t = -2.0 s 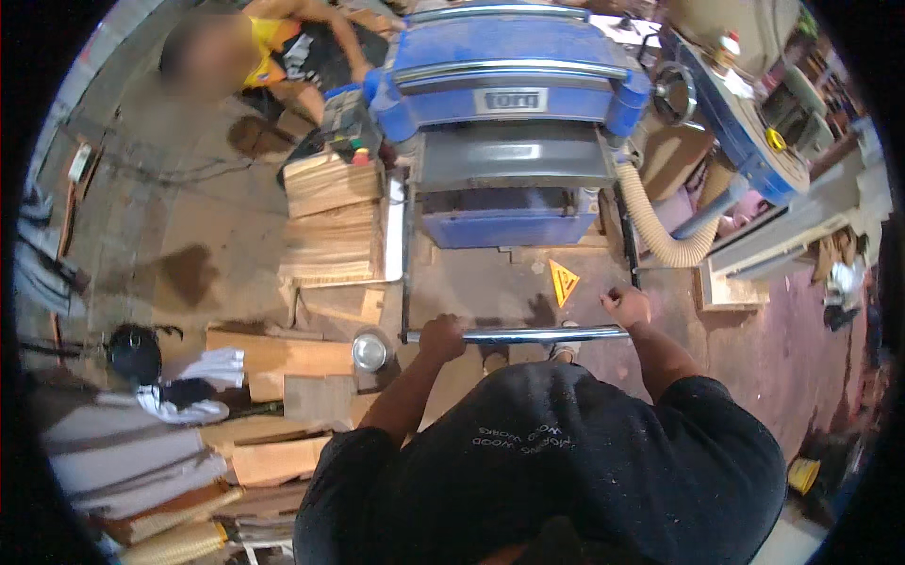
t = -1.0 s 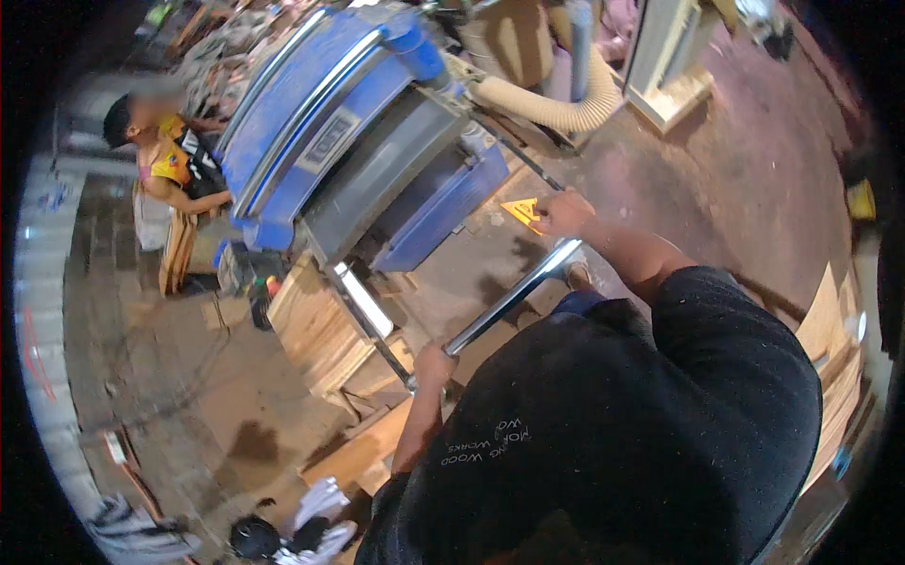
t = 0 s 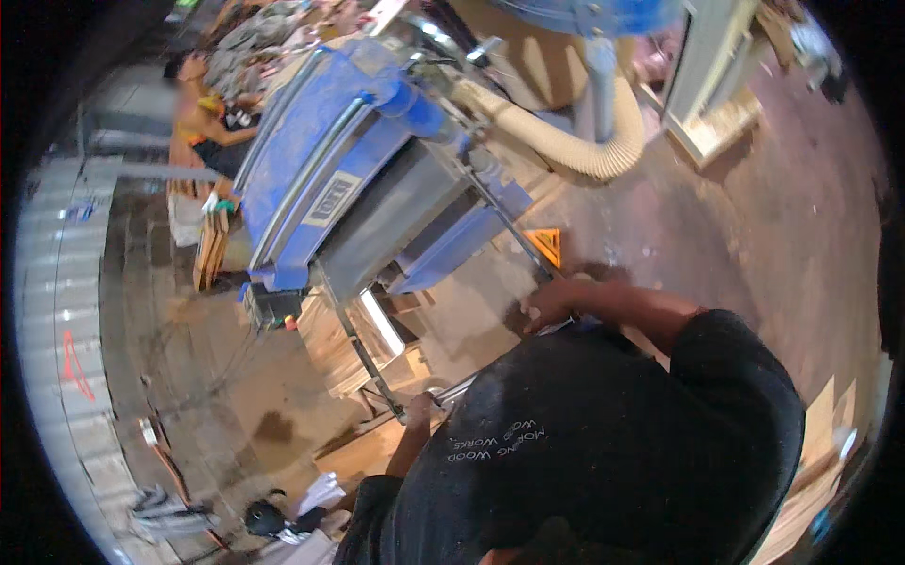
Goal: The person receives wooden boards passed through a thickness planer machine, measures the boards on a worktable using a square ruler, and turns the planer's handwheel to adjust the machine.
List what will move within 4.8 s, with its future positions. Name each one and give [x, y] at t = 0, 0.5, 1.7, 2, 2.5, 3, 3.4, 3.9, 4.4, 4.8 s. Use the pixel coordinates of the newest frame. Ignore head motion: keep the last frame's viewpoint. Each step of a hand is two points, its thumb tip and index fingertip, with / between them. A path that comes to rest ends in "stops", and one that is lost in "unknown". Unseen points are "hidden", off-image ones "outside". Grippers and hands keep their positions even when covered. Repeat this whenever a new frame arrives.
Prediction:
wide live-edge wooden board: hidden hidden [212, 217] [212, 217] [212, 217] [251, 247] [289, 313] [382, 328] [416, 315] [399, 290]
left hand: [441, 409]/[434, 407] [458, 401]/[455, 385] [464, 393]/[461, 377] [460, 394]/[459, 381] [459, 395]/[459, 380] [380, 377]/[384, 364] [273, 337]/[299, 318] [377, 365]/[392, 363] [392, 345]/[411, 344] [405, 350]/[421, 352]
right hand: [531, 331]/[537, 313] [537, 312]/[544, 303] [536, 315]/[543, 292] [544, 304]/[550, 283] [494, 284]/[503, 260] [314, 195]/[331, 195] [386, 298]/[396, 283] [459, 284]/[477, 275] [482, 265]/[502, 264] [478, 278]/[508, 277]

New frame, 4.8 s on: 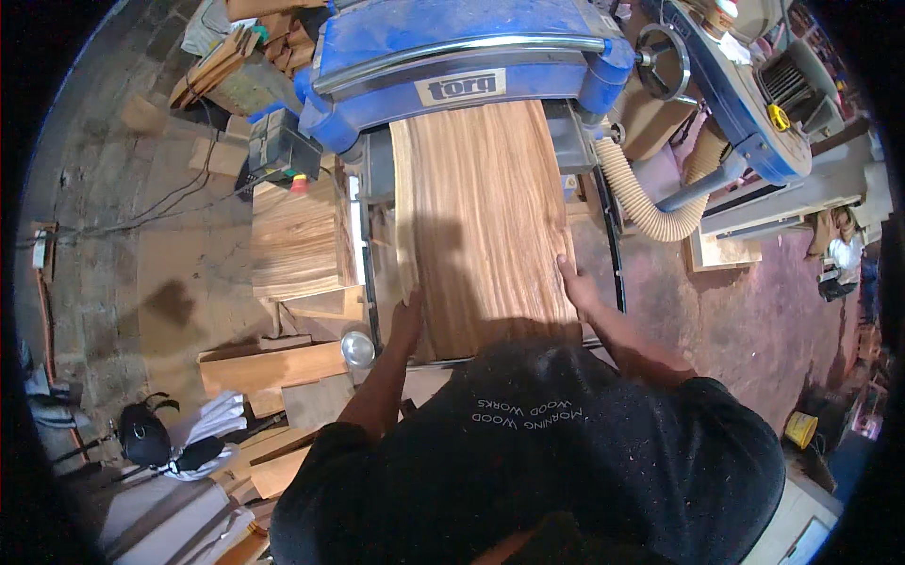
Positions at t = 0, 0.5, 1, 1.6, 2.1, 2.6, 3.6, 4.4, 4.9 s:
wide live-edge wooden board: [481, 226] [476, 207] [481, 192] [472, 177] [460, 173] [461, 130] stops
left hand: [415, 291]/[417, 300] [415, 263]/[417, 274] [423, 242]/[401, 239] [457, 255]/[439, 219] [472, 270]/[446, 240] [499, 362]/[479, 327] [490, 358]/[488, 342] [469, 363]/[466, 347] [484, 357]/[480, 344]
right hand: [560, 259]/[566, 271] [556, 228]/[559, 242] [551, 210]/[557, 219] [553, 341]/[565, 323] [565, 356]/[573, 323] [575, 349]/[581, 318] [579, 343]/[579, 335] stops

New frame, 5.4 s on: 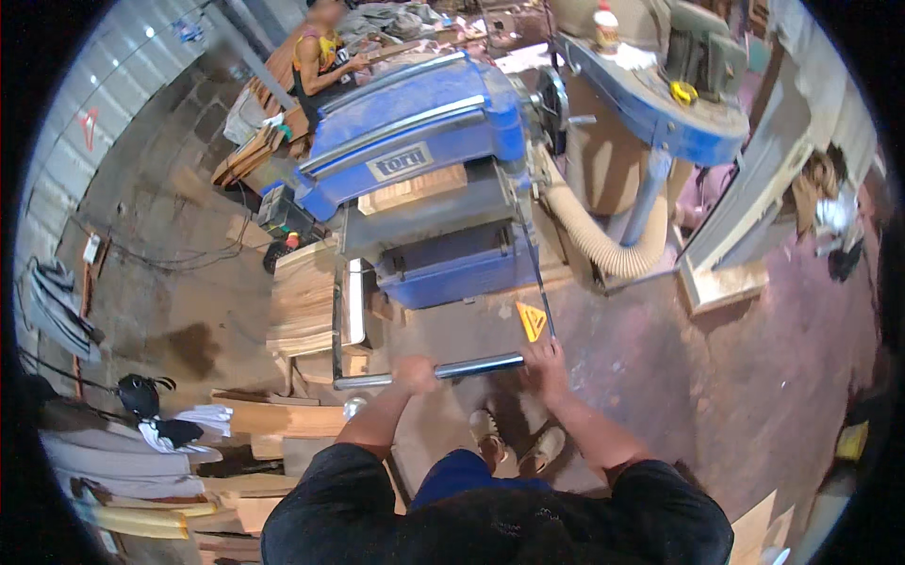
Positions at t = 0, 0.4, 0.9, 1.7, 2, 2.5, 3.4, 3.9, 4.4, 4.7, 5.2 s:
wide live-edge wooden board: hidden [301, 85] [301, 85] [292, 145] [281, 162] [293, 239] [407, 265] [430, 257] [420, 239] [424, 236] [407, 249]
left hand: [438, 377]/[436, 370] [449, 374]/[442, 371] [445, 384]/[442, 376] [440, 367]/[440, 363] [312, 318]/[327, 321] [295, 282]/[312, 290] [390, 318]/[399, 328] [378, 320]/[371, 336] [375, 292]/[374, 306] [382, 286]/[371, 276] [443, 324]/[416, 296]
right hand: [524, 371]/[523, 350] [528, 375]/[529, 346] [512, 339]/[516, 335] [413, 121]/[411, 150] [371, 141]/[382, 156] [404, 256]/[416, 263] [483, 275]/[492, 290] [480, 284]/[497, 297] [481, 263]/[503, 275] [473, 285]/[489, 277] [598, 404]/[590, 398]

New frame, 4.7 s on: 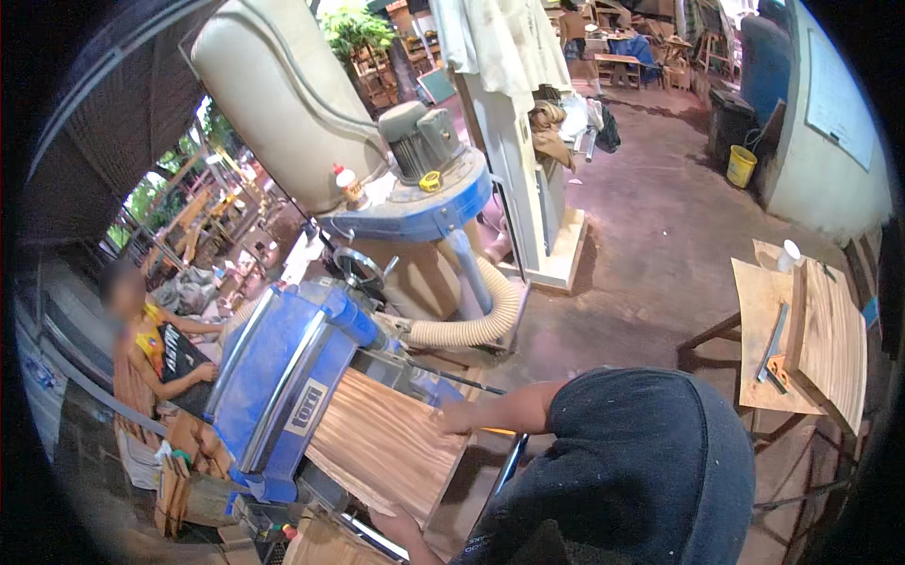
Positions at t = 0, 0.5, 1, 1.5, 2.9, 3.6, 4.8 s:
wide live-edge wooden board: [379, 441] [379, 459] [379, 459] [379, 459] [379, 459] [379, 459] hidden
left hand: [386, 505]/[371, 508] [453, 480]/[415, 485] [561, 462]/[532, 451] [557, 554]/outside [652, 564]/outside [693, 544]/[669, 540] [644, 543]/[621, 544]
right hand: [438, 438]/[439, 425] [585, 380]/[578, 386] unknown

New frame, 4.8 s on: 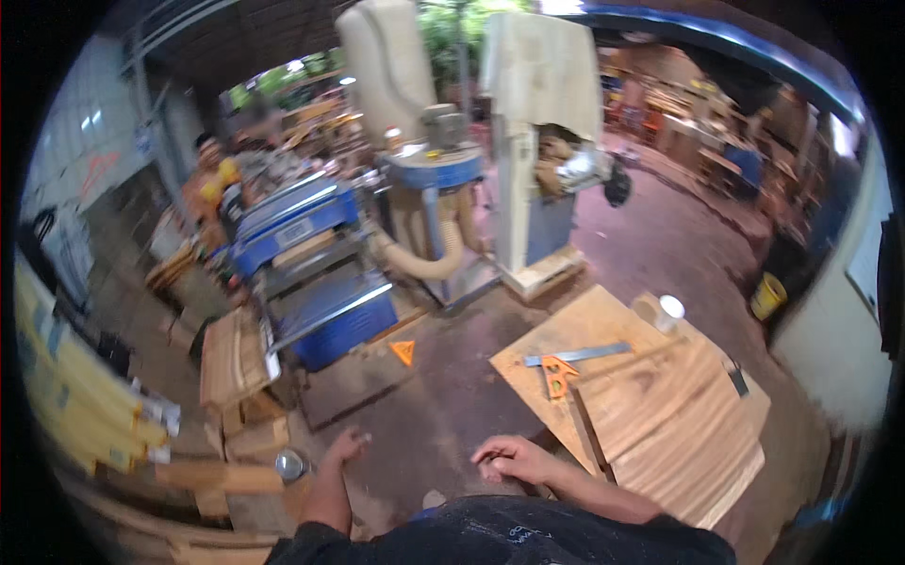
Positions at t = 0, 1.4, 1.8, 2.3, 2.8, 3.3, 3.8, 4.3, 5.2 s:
left hand: [370, 437]/[362, 430] [382, 478]/[370, 468] [356, 485]/[351, 486] [324, 487]/[321, 485] [310, 434]/[295, 426] [313, 366]/[306, 354] [309, 358]/[311, 351] [311, 383]/[313, 378] [312, 396]/[313, 393]
right hand: [491, 465]/[475, 462] [502, 428]/[488, 432] [445, 420]/[442, 429] [394, 379]/[399, 385] [378, 334]/[382, 334] [376, 223]/[374, 225] [376, 207]/[375, 207] [380, 201]/[379, 201] [374, 200]/[373, 200]

